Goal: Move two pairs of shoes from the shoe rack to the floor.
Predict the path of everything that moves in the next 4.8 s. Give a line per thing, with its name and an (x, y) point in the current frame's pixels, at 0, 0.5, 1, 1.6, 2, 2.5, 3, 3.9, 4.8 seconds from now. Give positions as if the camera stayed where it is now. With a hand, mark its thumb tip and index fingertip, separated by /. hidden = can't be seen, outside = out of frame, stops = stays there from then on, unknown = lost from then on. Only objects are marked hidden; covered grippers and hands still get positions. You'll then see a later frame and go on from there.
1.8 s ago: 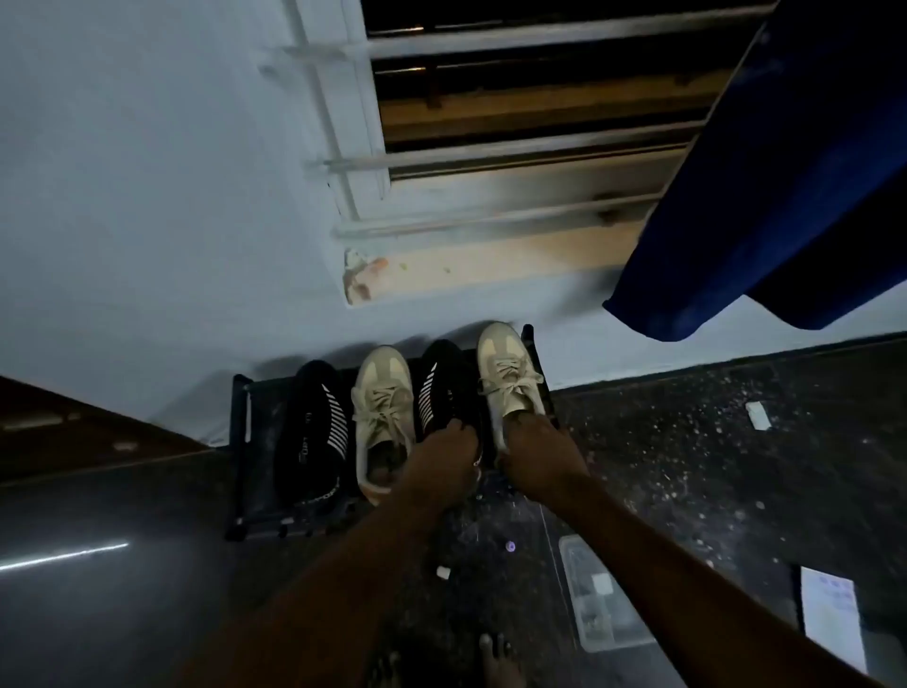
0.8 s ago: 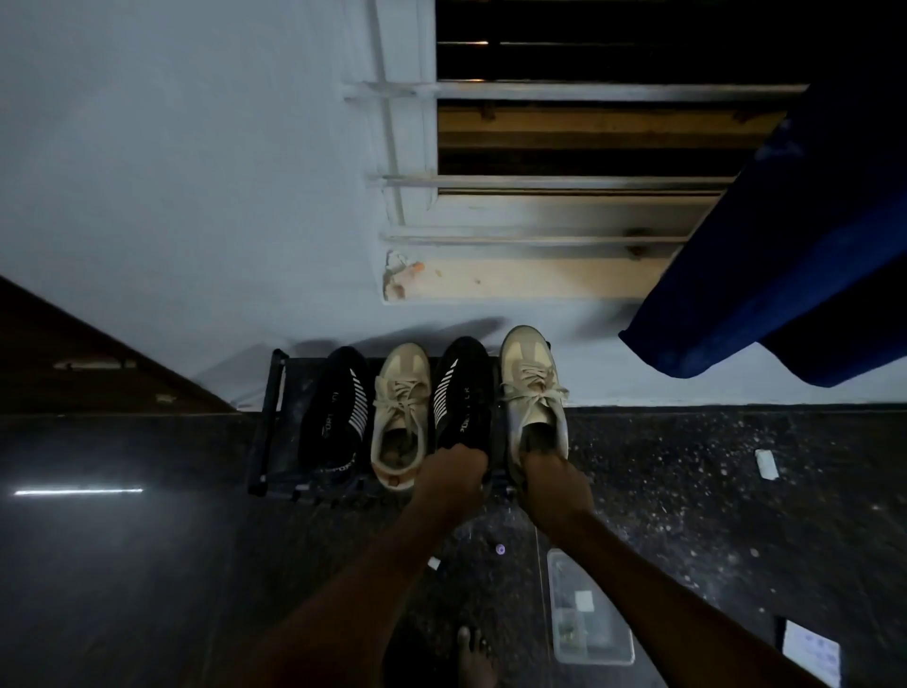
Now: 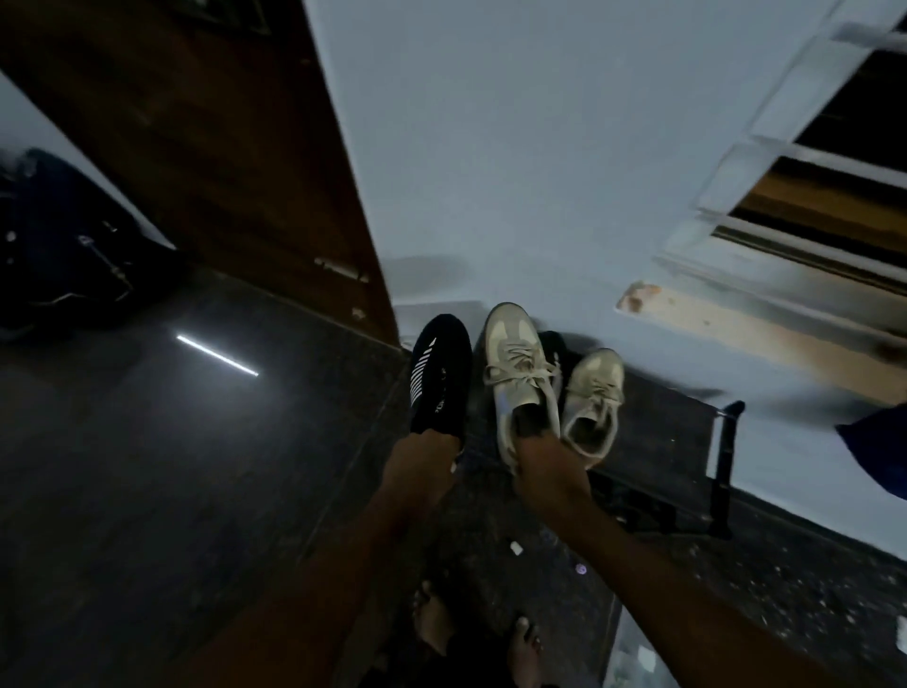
black sneaker with white stripes: (439, 380) (317, 425) (310, 461) (321, 471) (323, 469) (328, 473) stops
beige lace-up sneaker: (520, 379) (409, 400) (372, 426) (366, 443) (361, 443) (363, 450) (355, 452) stops
left hand: (455, 460)/(447, 460) (293, 486)/(294, 479) (289, 492)/(286, 487) (315, 490)/(311, 482) (319, 486)/(317, 482) (334, 491)/(330, 489) (320, 488)/(315, 487) (347, 436)/(339, 411) (532, 441)/(535, 405)
right hand: (523, 460)/(519, 426) (376, 452)/(383, 433) (339, 452)/(346, 440) (341, 451)/(358, 459) (359, 466)/(355, 463) (356, 464)/(355, 462) (361, 473)/(351, 467) (371, 430)/(376, 402) (560, 449)/(570, 444)

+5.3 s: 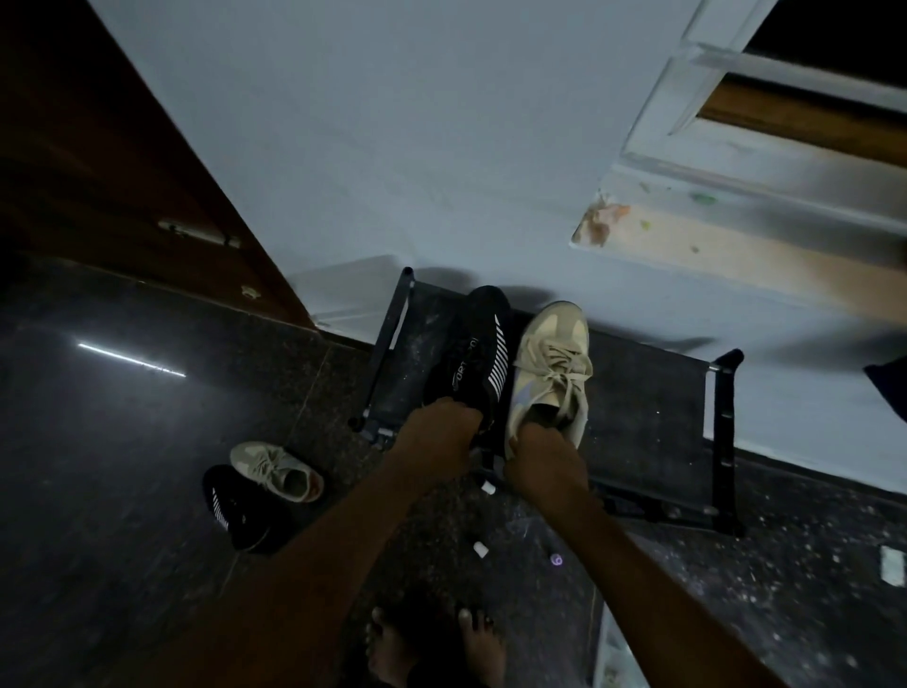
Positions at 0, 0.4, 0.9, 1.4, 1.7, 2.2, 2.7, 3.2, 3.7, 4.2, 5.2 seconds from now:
black sneaker with white stripes: (475, 362) (476, 360) (435, 364) (291, 376) (210, 406) (111, 509) (106, 583) (148, 611) (165, 606) stops
beige lace-up sneaker: (550, 377) (551, 378) (521, 368) (382, 350) (275, 368) (151, 447) (136, 524) (175, 548) (190, 550) (178, 557) (179, 551)
left hand: (468, 443)/(467, 426) (465, 443)/(467, 436) (421, 469)/(431, 445) (282, 487)/(285, 468) (190, 518)/(193, 498) (96, 615)/(96, 592) (99, 658)/(95, 639) (144, 654)/(143, 646) (165, 639)/(158, 636) (143, 641)/(131, 640) (45, 625)/(37, 600)
right hand: (511, 456)/(526, 444) (512, 455)/(524, 450) (484, 460)/(494, 459) (344, 459)/(362, 457) (232, 480)/(252, 477) (127, 547)/(125, 553) (115, 593)/(127, 579) (160, 599)/(162, 583) (180, 598)/(178, 589) (154, 607)/(154, 597) (75, 584)/(68, 547)

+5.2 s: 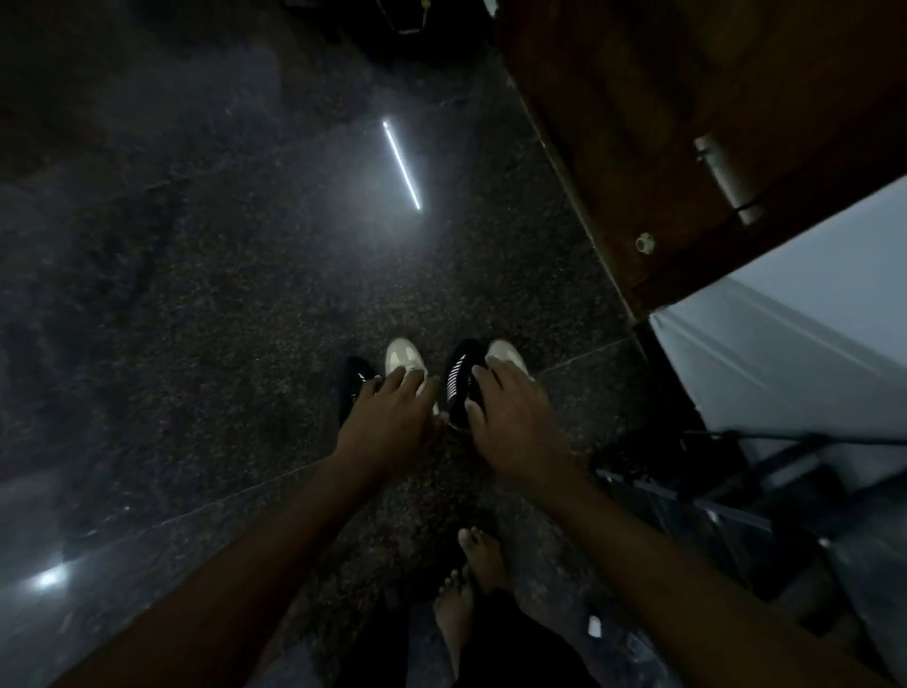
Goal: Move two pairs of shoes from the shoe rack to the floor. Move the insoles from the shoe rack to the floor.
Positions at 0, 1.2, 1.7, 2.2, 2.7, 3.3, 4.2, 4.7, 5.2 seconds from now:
grey insole: hidden (821, 637) (821, 637) (821, 637) (802, 640) (687, 611) (554, 543) (539, 531) (533, 551)
grey insole: hidden outside outside outside outside (718, 662) (569, 563) (557, 548) (555, 550)
left hand: (441, 417)/(430, 381) (740, 672)/(747, 627) (783, 645)/(798, 611) (812, 596)/(794, 573) (785, 613)/(776, 590) (655, 574)/(649, 566) (528, 526)/(527, 525) (515, 517)/(512, 517) (530, 514)/(512, 505)
right hand: (472, 406)/(481, 368) outside/(783, 657) (813, 674)/(825, 671) (821, 663)/(830, 683) (810, 673)/outside (686, 656)/(694, 660) (556, 578)/(565, 578) (547, 564)/(556, 565) (560, 578)/(567, 575)

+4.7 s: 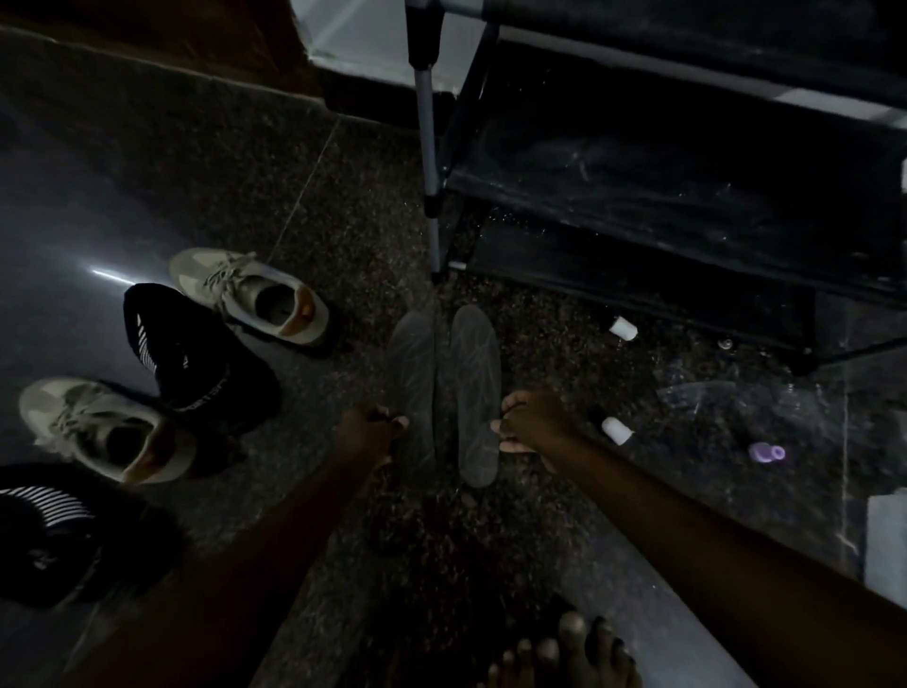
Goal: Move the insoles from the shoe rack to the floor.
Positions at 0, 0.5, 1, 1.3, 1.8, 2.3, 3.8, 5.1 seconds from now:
dark patterned insole: outside outside outside outside outside outside (547, 361) (528, 386)
dark patterned insole: outside outside outside outside outside outside (669, 381) (579, 387)
left hand: (403, 422)/(392, 425) (404, 396)/(381, 412) (507, 320)/(488, 328) (665, 227)/(637, 222) outside outside (513, 370)/(495, 369) (508, 400)/(499, 397)
right hand: (492, 428)/(498, 415) (516, 423)/(523, 411) (589, 368)/(591, 351) (729, 301)/(714, 282) outside outside (684, 407)/(690, 398) (589, 401)/(599, 398)

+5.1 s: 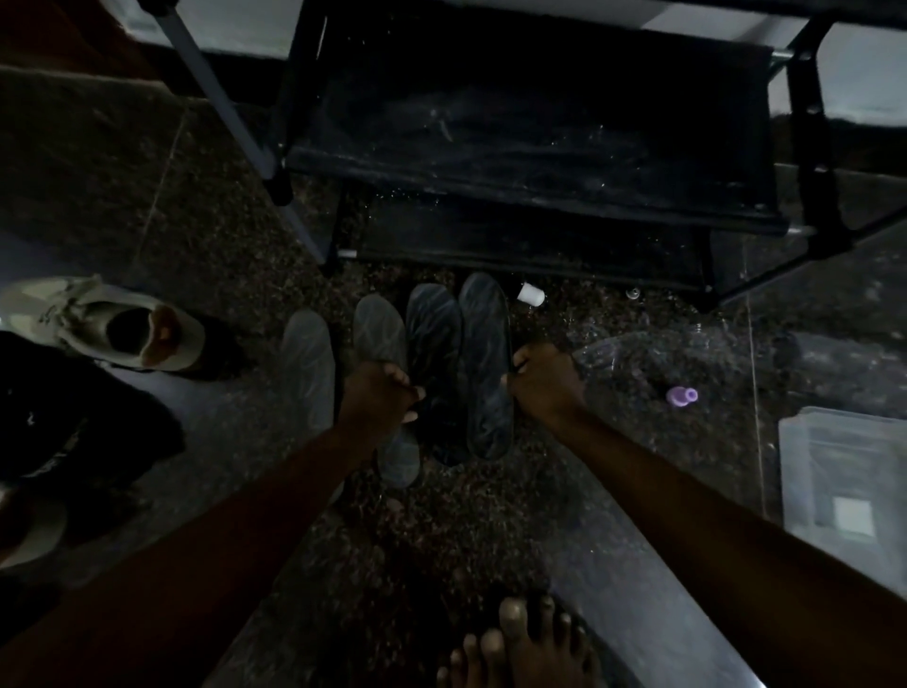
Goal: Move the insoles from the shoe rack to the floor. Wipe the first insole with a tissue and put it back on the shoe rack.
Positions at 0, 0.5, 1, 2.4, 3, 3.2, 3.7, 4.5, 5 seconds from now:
dark patterned insole: (437, 373) (444, 372) (447, 373) (445, 355) stops
small crumpled tissue: (852, 588) (852, 588) (852, 588) (852, 588) (852, 588) (852, 588) (859, 585) (892, 554) (786, 438)
left hand: (421, 391)/(408, 390) (426, 389)/(415, 390) (427, 392)/(413, 392) (561, 371)/(546, 348) (772, 492)/(761, 466) (793, 526)/(788, 500) (803, 550)/(793, 525) (785, 519)/(776, 495) (698, 433)/(687, 408)
right hand: (501, 377)/(510, 373) (521, 380)/(528, 378) (521, 385)/(530, 380) (629, 383)/(636, 354) (856, 504)/(874, 496) (893, 567)/(893, 557) (837, 581)/(851, 590) (901, 559)/(885, 555) (780, 441)/(782, 428)

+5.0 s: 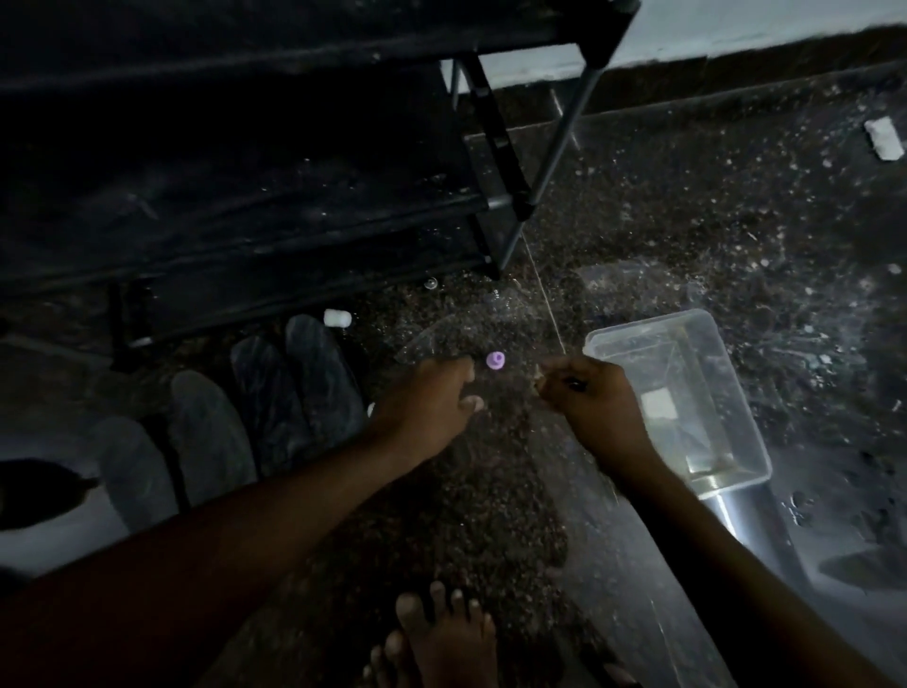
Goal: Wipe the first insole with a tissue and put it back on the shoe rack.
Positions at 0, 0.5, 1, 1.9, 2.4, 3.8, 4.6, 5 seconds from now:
grey insole: (138, 479) (138, 479) (138, 479) (161, 501) (107, 492) hidden hidden hidden
small crumpled tissue: (540, 379) (351, 384) (210, 463) (175, 509) (128, 491) hidden hidden hidden
left hand: (481, 398)/(471, 380) (311, 420)/(296, 406) (166, 517)/(148, 511) (157, 544)/(125, 540) (101, 540)/(70, 549) unknown
right hand: (539, 382)/(537, 371) (364, 388)/(350, 376) (206, 464)/(207, 455) (169, 513)/(174, 511) (121, 500)/(126, 487) unknown

